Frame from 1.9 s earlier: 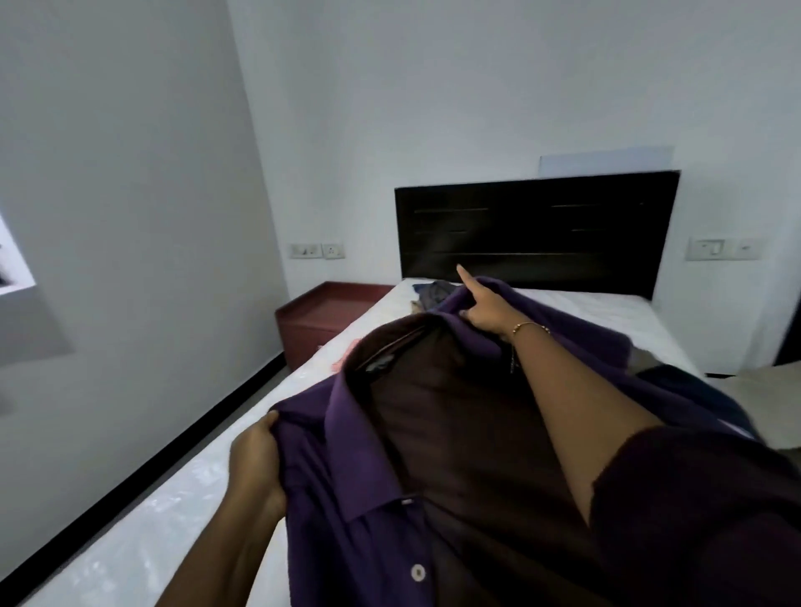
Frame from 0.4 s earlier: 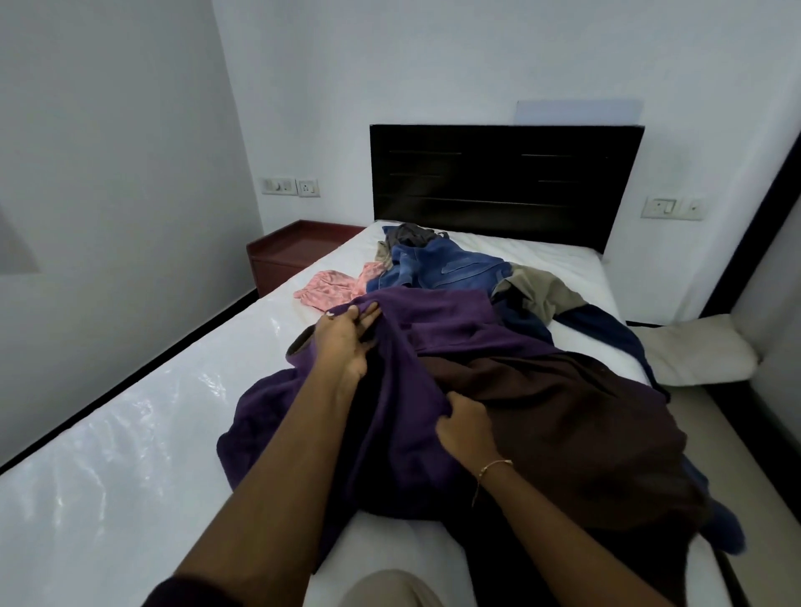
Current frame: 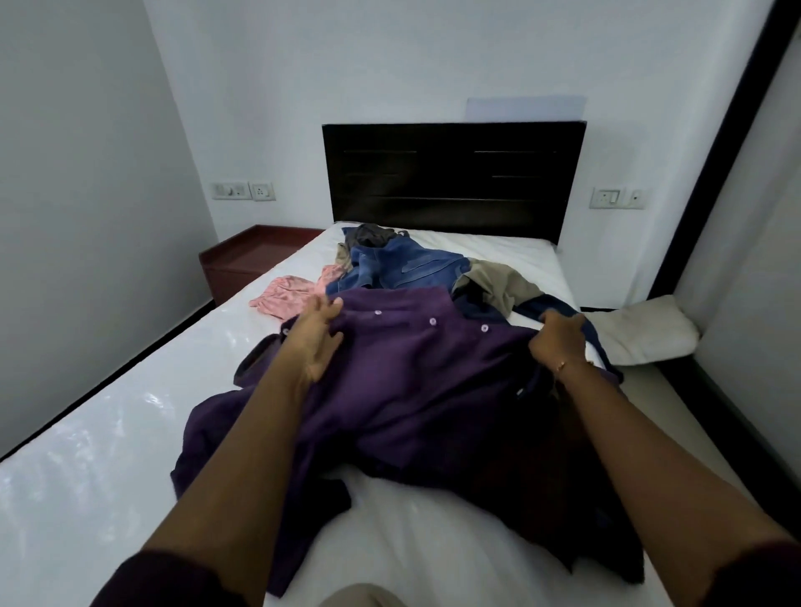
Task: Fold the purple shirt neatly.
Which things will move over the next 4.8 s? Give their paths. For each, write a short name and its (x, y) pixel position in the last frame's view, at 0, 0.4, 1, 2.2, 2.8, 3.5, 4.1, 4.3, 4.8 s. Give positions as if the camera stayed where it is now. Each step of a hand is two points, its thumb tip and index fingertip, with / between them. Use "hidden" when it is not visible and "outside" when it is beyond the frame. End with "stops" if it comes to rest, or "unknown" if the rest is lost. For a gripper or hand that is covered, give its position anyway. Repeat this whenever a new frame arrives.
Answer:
purple button-up shirt: (419, 394) (410, 403) (406, 398) (413, 463) (427, 457) (418, 447) (424, 468) (406, 476) (419, 461)
left hand: (329, 306)/(320, 289) (371, 465)/(353, 459) (359, 471)/(353, 467) (431, 468)/(414, 467) (445, 386)/(444, 368) (426, 371)/(428, 375) (387, 437)/(387, 448) (342, 446)/(340, 436) (260, 429)/(262, 425)
right hand: (525, 339)/(533, 324) (436, 479)/(457, 472) (476, 521)/(480, 500) (586, 473)/(652, 449) (532, 408)/(538, 400) (626, 399)/(606, 405) (521, 436)/(531, 422) (437, 433)/(429, 427) (341, 422)/(338, 398)

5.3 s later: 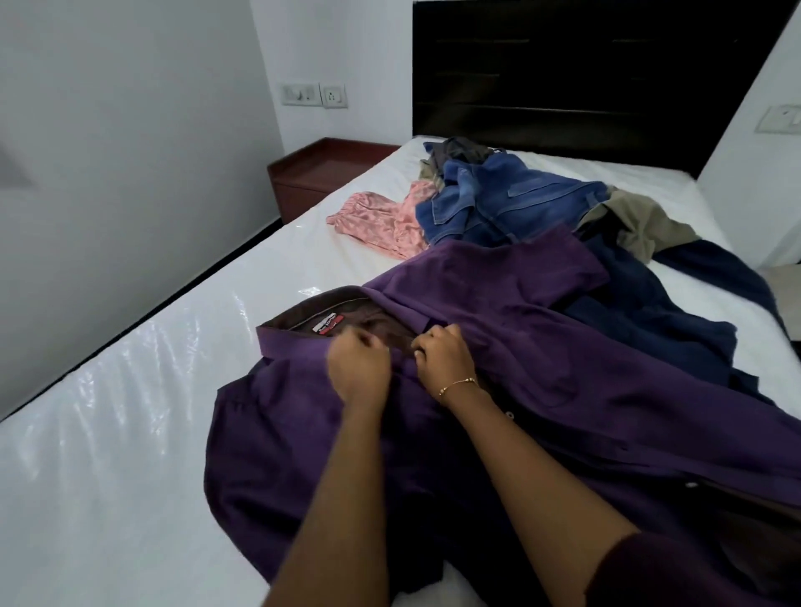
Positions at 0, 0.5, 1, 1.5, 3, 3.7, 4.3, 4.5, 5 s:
purple button-up shirt: (501, 419) (495, 404) (465, 391) (462, 394) (464, 402) stops
left hand: (360, 345)/(363, 347) (340, 337)/(330, 347) (343, 335)/(340, 325) (339, 312)/(337, 317) (354, 324)/(345, 317) (358, 320)/(350, 314) (339, 316)/(339, 312) (330, 318)/(321, 315) (337, 320)/(343, 317)
right hand: (412, 359)/(404, 350) (403, 343)/(417, 324) (361, 309)/(367, 290) (366, 309)/(387, 290) (363, 316)/(377, 300) (357, 324)/(366, 298) (355, 317)/(372, 296) (373, 316)/(377, 300) (400, 342)/(392, 338)

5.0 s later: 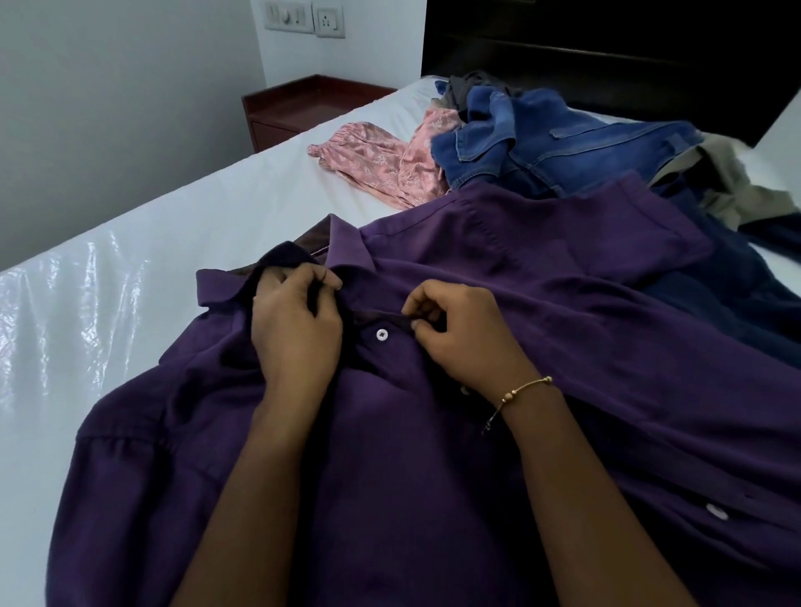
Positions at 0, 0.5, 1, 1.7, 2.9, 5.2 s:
left hand: (311, 284)/(321, 281) (383, 337)/(362, 331) (397, 327)/(384, 342) (384, 327)/(383, 339) (376, 314)/(371, 316) unknown
right hand: (398, 322)/(388, 316) (394, 307)/(396, 297) (404, 301)/(418, 263) (389, 308)/(406, 261) (385, 310)/(410, 271) unknown

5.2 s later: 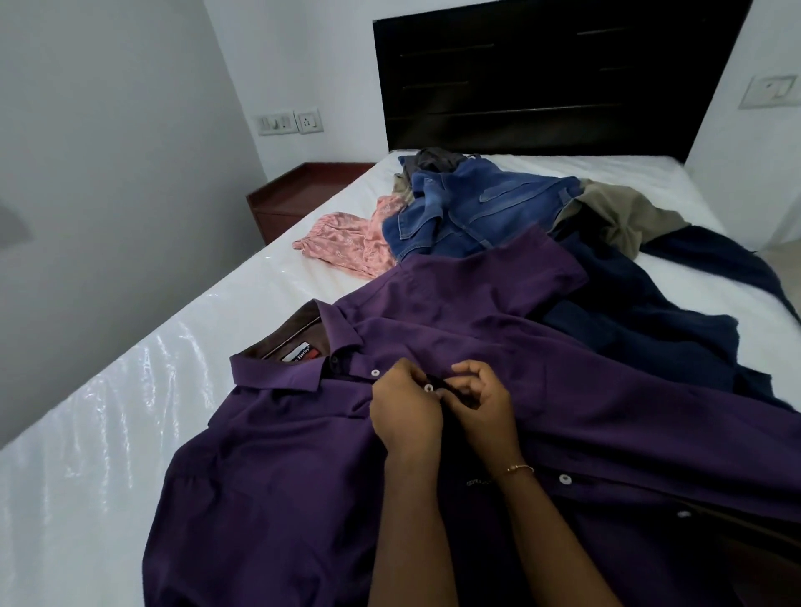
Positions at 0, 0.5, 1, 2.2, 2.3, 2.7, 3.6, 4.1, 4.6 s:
purple button-up shirt: hidden hidden (455, 444) (459, 442) (458, 442) (457, 442) (453, 442) (453, 436) (489, 456)

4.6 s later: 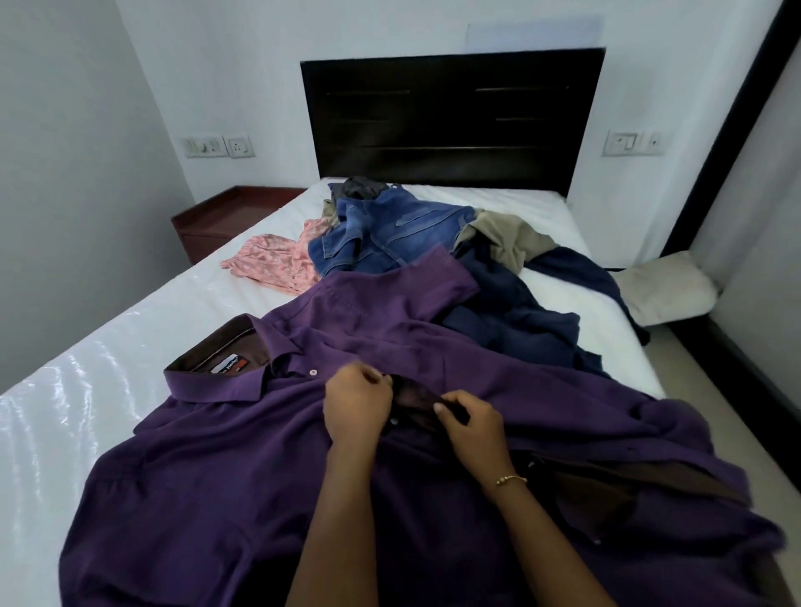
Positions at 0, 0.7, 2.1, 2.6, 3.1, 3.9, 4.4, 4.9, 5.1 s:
purple button-up shirt: (407, 444) (401, 439) (395, 442) (394, 446) (396, 451) (396, 448) (408, 442) (387, 434) (384, 428)
left hand: (373, 387)/(365, 392) (377, 411)/(377, 411) (397, 404)/(395, 399) (400, 408)/(392, 402) (400, 400)/(398, 398) (378, 389)/(385, 385) (401, 377)/(408, 369) (429, 428)/(433, 425) (424, 432)/(428, 428)
right hand: (423, 402)/(421, 406) (409, 407)/(410, 404) (414, 401)/(407, 400) (411, 403)/(403, 400) (405, 406)/(404, 402) (410, 400)/(409, 402) (461, 416)/(458, 416) (479, 405)/(469, 393) (483, 411)/(480, 391)

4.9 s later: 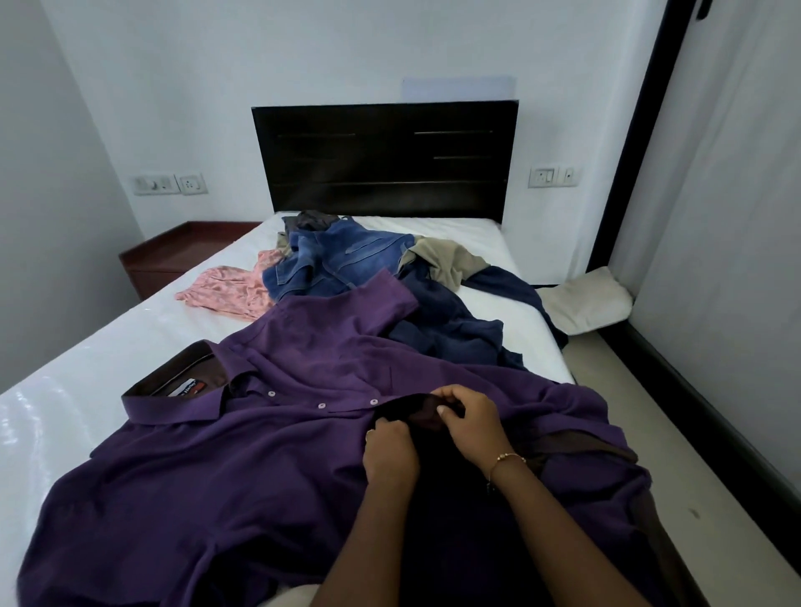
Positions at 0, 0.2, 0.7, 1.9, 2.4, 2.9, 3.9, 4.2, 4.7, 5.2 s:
purple button-up shirt: (344, 444) (341, 439) (339, 436) (334, 438) (333, 440) (329, 442) (333, 445) (331, 447) (336, 454) (334, 458)
left hand: (382, 433)/(386, 432) (377, 438)/(382, 435) (379, 444)/(387, 439) (412, 431)/(407, 423) (407, 428)/(405, 420) (405, 422)/(398, 424) (407, 413)/(405, 384) (425, 443)/(437, 423) (421, 450)/(420, 446) (492, 454)/(495, 443)
right hand: (427, 410)/(417, 400) (431, 415)/(428, 397) (419, 426)/(422, 412) (418, 423)/(418, 406) (420, 413)/(418, 407) (401, 418)/(409, 405) (459, 440)/(460, 431) (492, 408)/(487, 405) (473, 417)/(474, 418) (483, 421)/(479, 417)

